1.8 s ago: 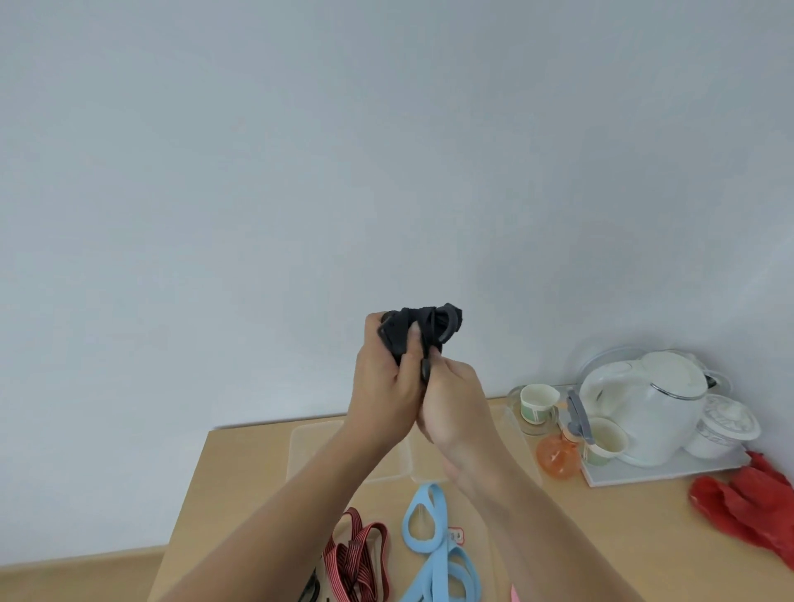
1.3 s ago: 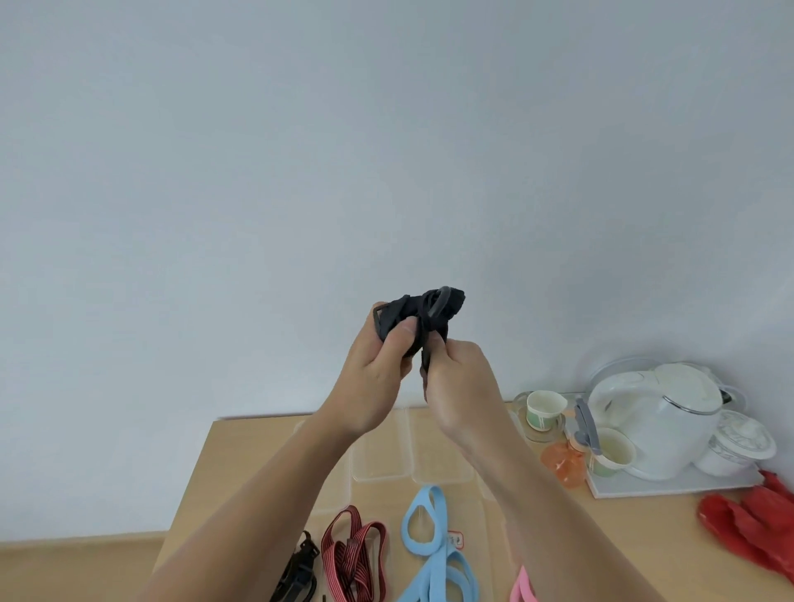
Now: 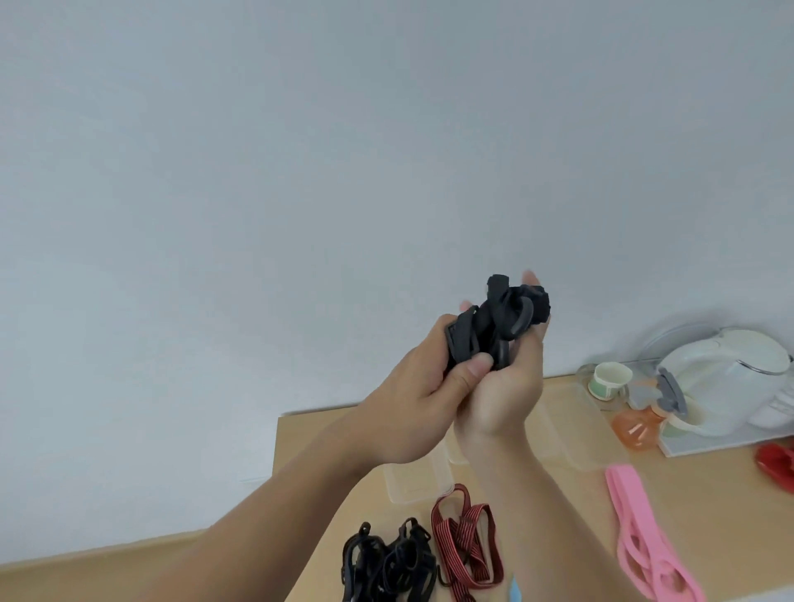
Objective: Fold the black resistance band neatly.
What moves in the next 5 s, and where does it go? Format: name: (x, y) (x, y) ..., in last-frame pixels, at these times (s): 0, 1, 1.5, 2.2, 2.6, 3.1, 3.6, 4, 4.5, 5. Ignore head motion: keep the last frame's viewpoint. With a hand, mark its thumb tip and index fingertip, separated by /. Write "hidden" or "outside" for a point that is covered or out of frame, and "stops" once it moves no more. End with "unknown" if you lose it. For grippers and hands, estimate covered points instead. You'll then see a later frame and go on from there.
black resistance band with hooks: (498, 323) (392, 393) (400, 391) (394, 420) (382, 434) (373, 451) (361, 420) (381, 417) (404, 434) (402, 439)
left hand: (482, 352)/(485, 353) (381, 422)/(389, 425) (388, 418)/(392, 415) (380, 432)/(381, 426) (361, 447)/(371, 434) (345, 467)/(353, 458) (347, 442)/(351, 433) (371, 411)/(375, 402) (376, 488)/(369, 483) (362, 531)/(350, 512)
right hand: (516, 311)/(498, 281) (439, 325)/(409, 373) (442, 329)/(407, 378) (411, 370)/(397, 416) (390, 396)/(373, 434) (371, 409)/(363, 464) (393, 388)/(360, 420) (387, 432)/(391, 419) (404, 444)/(405, 455) (361, 529)/(362, 532)

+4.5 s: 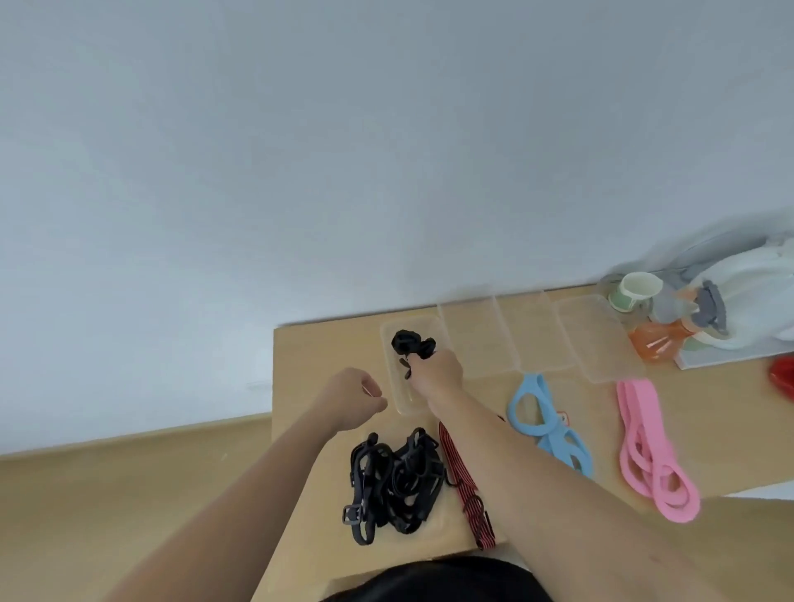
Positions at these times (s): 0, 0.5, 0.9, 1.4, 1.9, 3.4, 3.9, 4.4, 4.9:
black resistance band with hooks and buckles: (413, 480) (413, 480) (401, 459) (371, 461) (379, 427) (378, 391) (340, 366) (310, 418) (314, 366)
black resistance band with hooks: (367, 488) (367, 488) (359, 477) (335, 470) (339, 458) outside outside outside outside
left hand: (384, 402)/(377, 396) (371, 440)/(357, 421) (362, 488)/(352, 467) (343, 455)/(356, 445) (376, 394)/(398, 384) (364, 365)/(377, 348) (324, 324)/(339, 311) (261, 306)/(295, 295) (199, 244)/(255, 231)
right hand: (412, 357)/(414, 368) (371, 443)/(372, 445) (366, 493)/(363, 457) (385, 464)/(401, 435) (363, 450)/(368, 451) (378, 367)/(386, 362) (344, 373)/(338, 378) (341, 420)/(341, 431) (326, 447)/(388, 450)

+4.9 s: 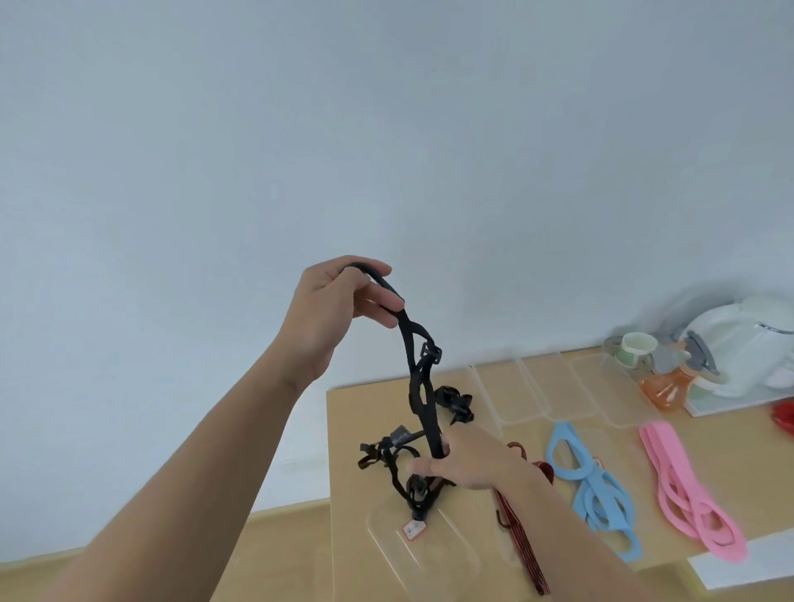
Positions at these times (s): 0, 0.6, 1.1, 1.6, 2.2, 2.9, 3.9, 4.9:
black resistance band with hooks and buckles: (421, 366) (436, 327) (458, 303) (455, 366) (442, 387) (460, 414) (459, 353) (466, 364)
left hand: (353, 285)/(387, 277) (386, 223)/(425, 217) (376, 134)/(407, 110) (444, 404)/(447, 395) (418, 378)/(423, 385) (433, 444)/(426, 447) (386, 320)/(418, 319) (406, 296)/(403, 321)
right hand: (406, 464)/(458, 466) (449, 337)/(432, 332) (438, 329)/(443, 359) (443, 323)/(455, 353) (430, 327)/(442, 359) (431, 392)/(439, 410) (456, 325)/(480, 282) (430, 286)/(429, 316)

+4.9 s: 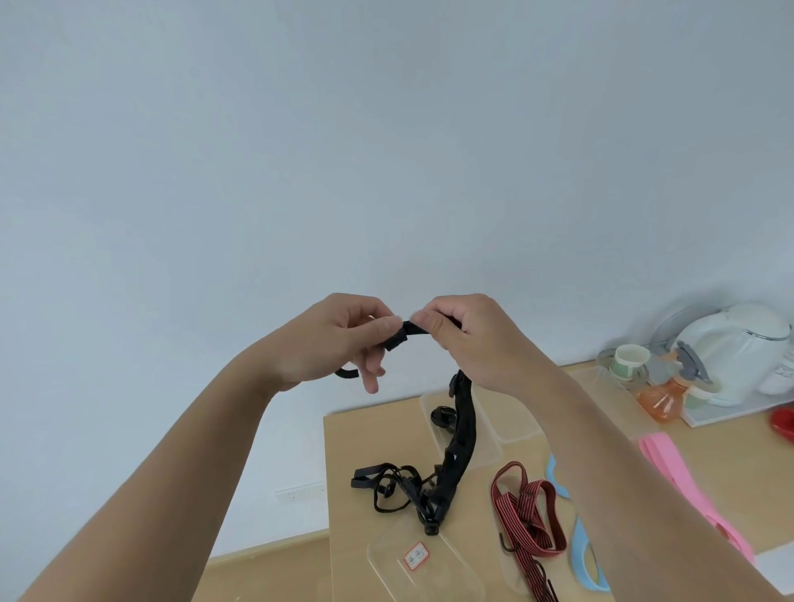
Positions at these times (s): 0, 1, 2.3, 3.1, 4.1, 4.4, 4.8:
black resistance band with hooks and buckles: (457, 385) (452, 364) (394, 381) (395, 366) (380, 356) (383, 335) (433, 338)
left hand: (395, 321)/(393, 345) (392, 315)/(383, 316) (345, 289)/(356, 314) (360, 297)/(354, 294) (357, 358)/(364, 342) (372, 329)/(377, 330) (426, 341)/(419, 328)
right hand: (417, 309)/(419, 339) (408, 331)/(404, 328) (363, 270)/(355, 329) (373, 294)/(360, 353) (366, 377)/(381, 384) (400, 309)/(399, 351) (438, 311)/(437, 352)

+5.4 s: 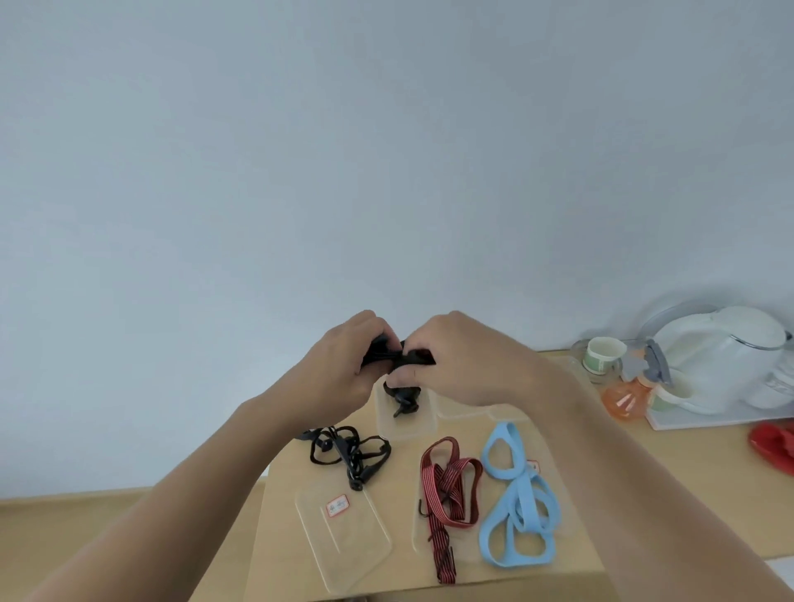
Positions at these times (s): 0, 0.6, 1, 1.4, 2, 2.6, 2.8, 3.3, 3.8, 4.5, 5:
black resistance band with hooks and buckles: (399, 356) (468, 351) (488, 376) (527, 413) (343, 336) (270, 330) (279, 333) (293, 308) (268, 317) (273, 312) (299, 326)
left hand: (387, 358)/(396, 356) (472, 355)/(463, 354) (466, 379)/(474, 371) (495, 423)/(512, 422) (342, 354)/(358, 345) (266, 341)/(280, 334) (269, 344)/(273, 352) (286, 324)/(288, 332) (267, 323)/(265, 328) (274, 315)/(281, 309) (292, 325)/(300, 308)
right hand: (384, 380)/(429, 382) (452, 350)/(457, 390) (471, 440)/(493, 454) (500, 419)/(513, 392) (363, 351)/(369, 352) (281, 354)/(295, 372) (285, 348)/(287, 372) (280, 323)/(296, 353) (239, 325)/(290, 282) (269, 298)/(282, 286) (290, 330)/(301, 299)

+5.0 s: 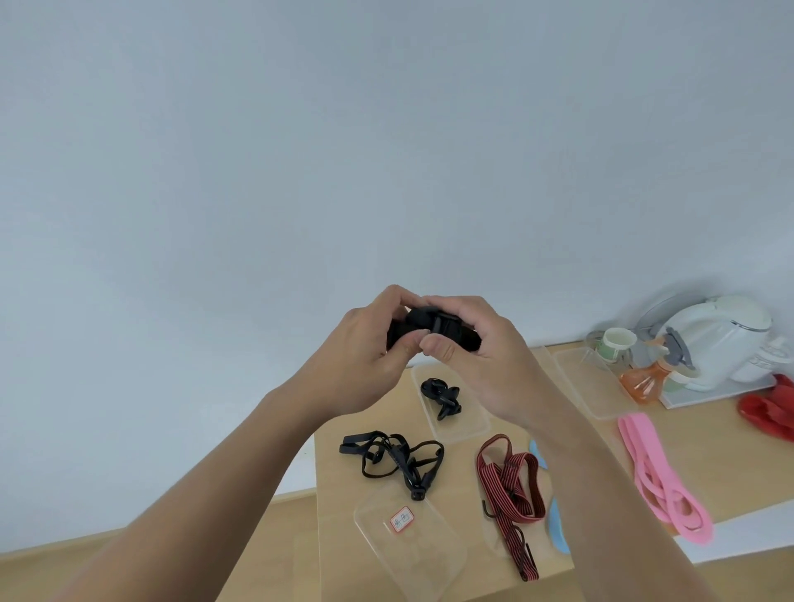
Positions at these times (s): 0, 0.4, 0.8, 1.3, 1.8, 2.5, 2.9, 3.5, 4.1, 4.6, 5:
black resistance band with hooks and buckles: (434, 329) (454, 349) (450, 394) (445, 408) (442, 408) (448, 413) stops
black resistance band with hooks: (395, 458) (395, 458) (395, 458) (395, 458) (395, 458) (397, 453) (400, 454) (381, 440) (410, 317) (432, 298) (417, 293)
left hand: (425, 328)/(427, 310) (434, 348)/(440, 330) (435, 392)/(442, 382) (419, 422)/(408, 409) (433, 405)/(428, 405) (371, 463)/(367, 452) (394, 453)/(395, 439) (376, 395)/(378, 398) (392, 271)/(390, 273) (363, 284)/(360, 251) (363, 314)/(376, 316)
right hand: (422, 334)/(420, 300) (433, 369)/(442, 329) (436, 408)/(445, 389) (448, 417)/(448, 412) (445, 409)/(446, 412) (409, 492)/(407, 464) (408, 473)/(407, 466) (422, 479)/(423, 468) (403, 331)/(416, 353) (435, 282)/(439, 311) (419, 262)/(421, 291)

